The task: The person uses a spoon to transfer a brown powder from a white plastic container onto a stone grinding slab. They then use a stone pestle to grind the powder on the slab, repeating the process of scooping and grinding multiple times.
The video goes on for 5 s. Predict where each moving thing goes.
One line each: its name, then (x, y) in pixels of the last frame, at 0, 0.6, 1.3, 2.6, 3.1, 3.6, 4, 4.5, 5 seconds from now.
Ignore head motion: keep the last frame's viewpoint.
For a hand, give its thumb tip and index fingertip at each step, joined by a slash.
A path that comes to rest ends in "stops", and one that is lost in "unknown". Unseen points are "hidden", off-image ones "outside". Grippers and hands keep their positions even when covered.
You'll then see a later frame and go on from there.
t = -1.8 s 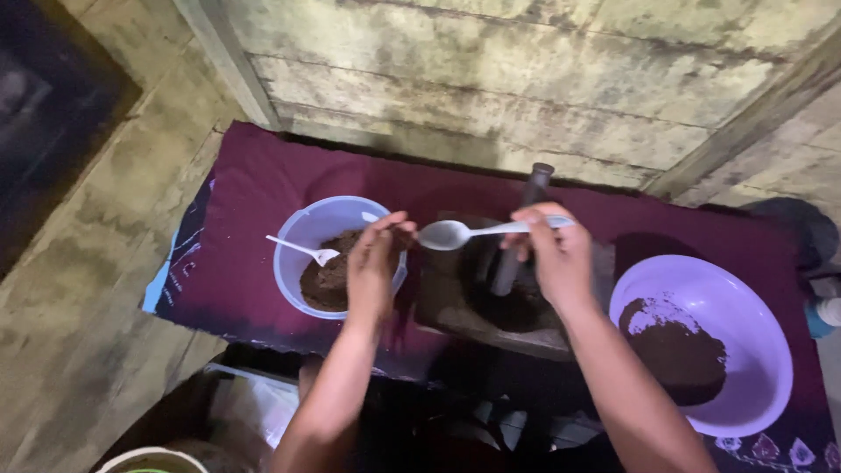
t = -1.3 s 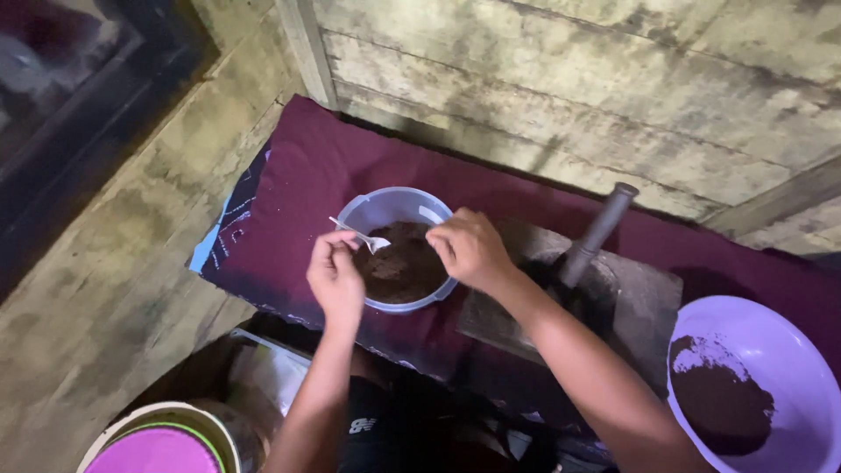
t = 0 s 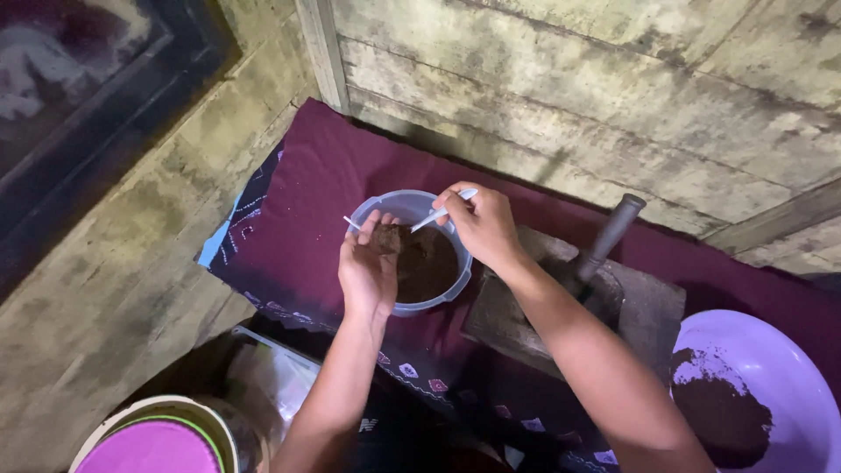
metal spoon: (427, 221) (555, 240) (591, 307) (454, 268) (448, 239) (434, 219) (561, 245) (607, 310) (613, 285)
left hand: (348, 233)/(377, 212) (448, 226)/(491, 212) (536, 262)/(549, 242) (349, 218)/(369, 213) (361, 211)/(381, 199) (354, 225)/(391, 208) (444, 217)/(483, 205) (555, 260)/(562, 247) (531, 246)/(546, 234)
right hand: (445, 198)/(436, 209) (588, 221)/(569, 224) (593, 314)/(591, 311) (457, 251)/(458, 259) (468, 220)/(461, 227) (458, 199)/(447, 205) (594, 227)/(581, 225) (612, 321)/(603, 315) (650, 295)/(639, 287)

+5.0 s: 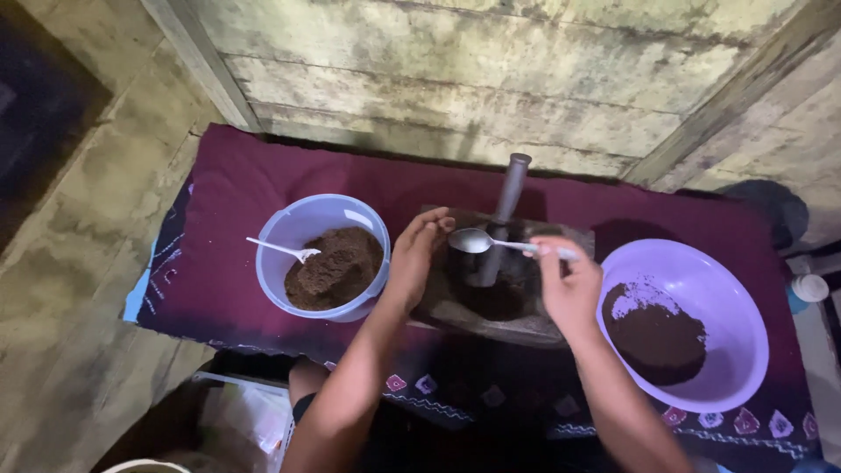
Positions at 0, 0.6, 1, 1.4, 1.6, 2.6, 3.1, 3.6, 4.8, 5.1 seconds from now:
metal spoon: (513, 246) (352, 229) (351, 264) (353, 257) (351, 250) (390, 215) (537, 274) (538, 267) (354, 235) (328, 262)
left hand: (433, 226)/(447, 211) (243, 240)/(258, 224) (250, 244)/(274, 235) (264, 244)/(284, 239) (269, 244)/(281, 235) (305, 239)/(341, 207) (479, 241)/(492, 237) (485, 259)/(487, 245) (244, 237)/(264, 218) (237, 243)/(257, 231)
right hand: (546, 247)/(535, 242) (369, 214)/(365, 214) (344, 259)/(350, 261) (352, 248)/(349, 249) (357, 236)/(357, 237) (410, 192)/(400, 200) (556, 273)/(548, 277) (548, 275)/(544, 278) (367, 215)/(364, 218) (331, 254)/(335, 258)

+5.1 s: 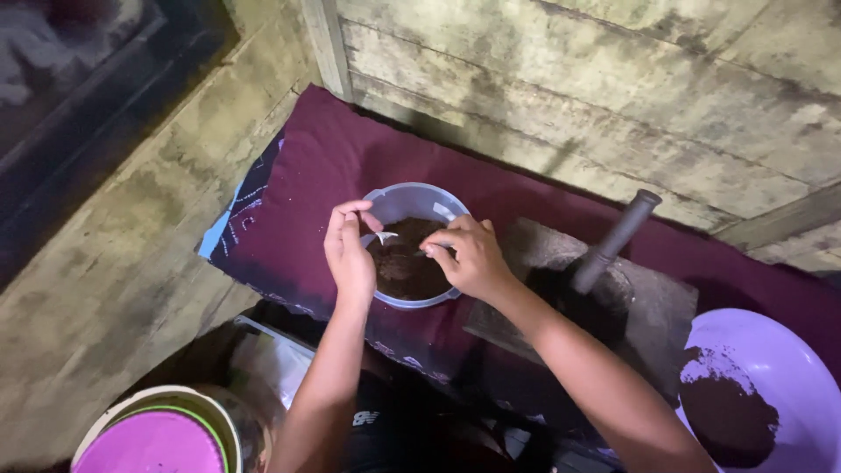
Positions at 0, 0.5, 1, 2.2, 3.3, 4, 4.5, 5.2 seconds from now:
metal spoon: (422, 252) (437, 244) (438, 211) (622, 263) (658, 315) (610, 305) stops
long dark stone pestle: (615, 242) (615, 242) (615, 242) (615, 242) (613, 216) (562, 229) stops
left hand: (349, 214)/(371, 207) (356, 212)/(376, 203) (351, 218)/(387, 198) (507, 226)/(534, 213) (599, 182)/(616, 187) (550, 179)/(571, 182) (550, 180)/(575, 178) (553, 181)/(577, 178)
right hand: (427, 246)/(429, 249) (448, 232)/(445, 234) (462, 192)/(451, 197) (664, 255)/(649, 251) (669, 324)/(657, 317) (625, 308)/(616, 312) (604, 315)/(595, 314) (618, 321)/(611, 331)

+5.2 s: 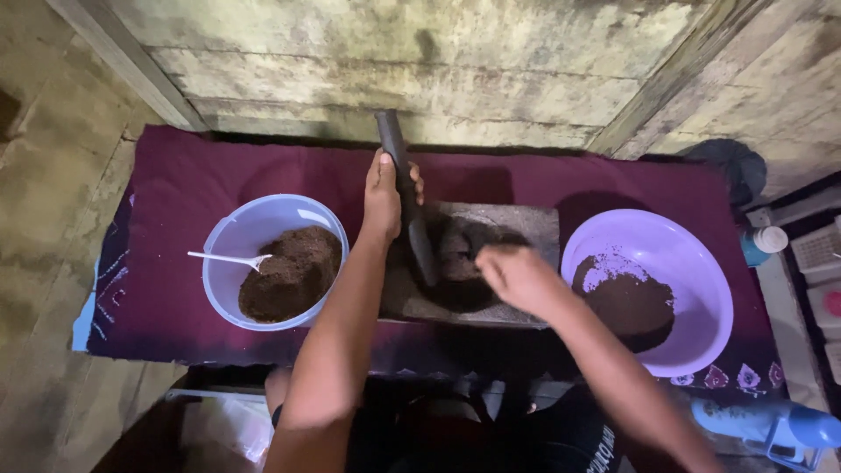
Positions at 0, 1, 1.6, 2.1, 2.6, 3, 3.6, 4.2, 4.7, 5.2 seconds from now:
metal spoon: (473, 259) (470, 276) (476, 257) (462, 263) (478, 299) (474, 241) (475, 250) (461, 247) (456, 253) (490, 253)
right hand: (485, 267)/(485, 278) (467, 277)/(463, 283) (486, 257)/(486, 267) (469, 253)/(464, 252) (482, 294)/(479, 307) (477, 246)/(473, 242) (484, 248)/(478, 254) (453, 250)/(447, 246) (464, 243)/(455, 250) (492, 254)/(486, 262)

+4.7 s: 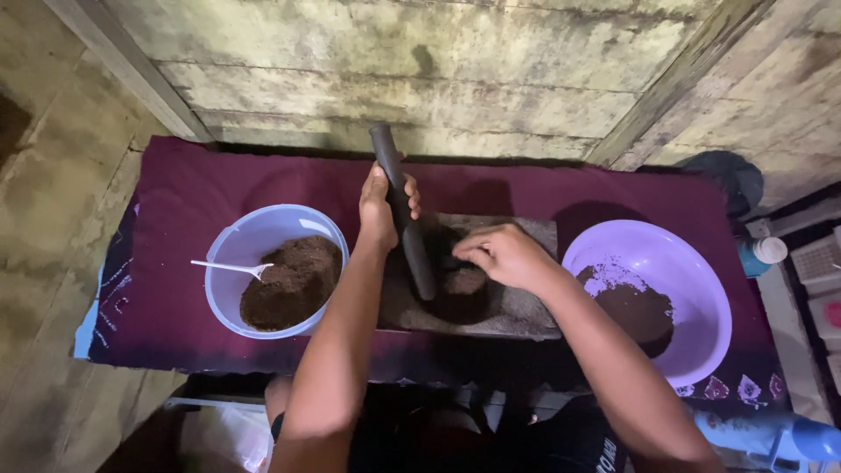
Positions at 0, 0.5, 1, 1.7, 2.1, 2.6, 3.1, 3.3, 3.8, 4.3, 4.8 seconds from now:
metal spoon: (456, 260) (490, 260) (481, 244) (463, 272) (457, 281) (460, 289) (466, 254) (465, 248) (461, 256) (485, 256) (475, 250)
right hand: (464, 251)/(455, 258) (492, 261)/(485, 269) (481, 250)/(469, 249) (470, 270)/(466, 281) (467, 280)/(465, 293) (459, 291)/(453, 299) (473, 278)/(476, 285) (478, 250)/(467, 255) (465, 258)/(464, 264) (471, 260)/(468, 262) (476, 257)/(470, 256)

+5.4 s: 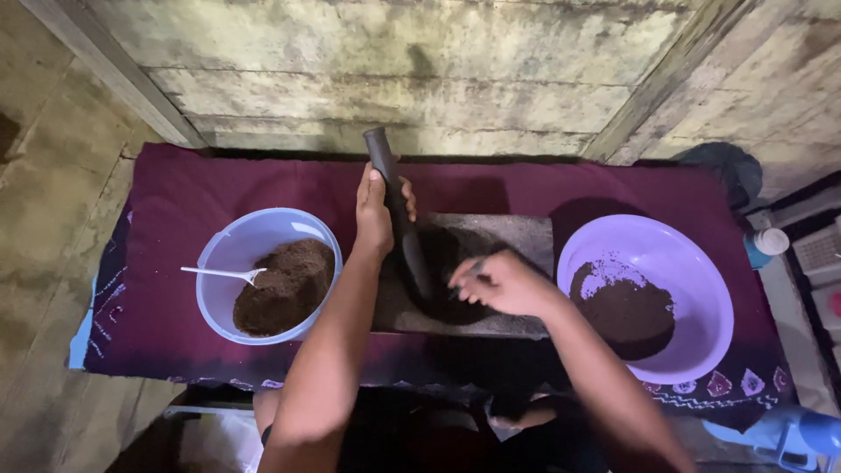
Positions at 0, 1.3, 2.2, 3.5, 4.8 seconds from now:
metal spoon: (465, 279) (466, 257) (462, 249) (456, 276) (465, 262)
right hand: (463, 282)/(456, 289) (473, 266)/(476, 273) (474, 252)/(467, 257) (454, 275)/(452, 275) (465, 261)/(459, 264)

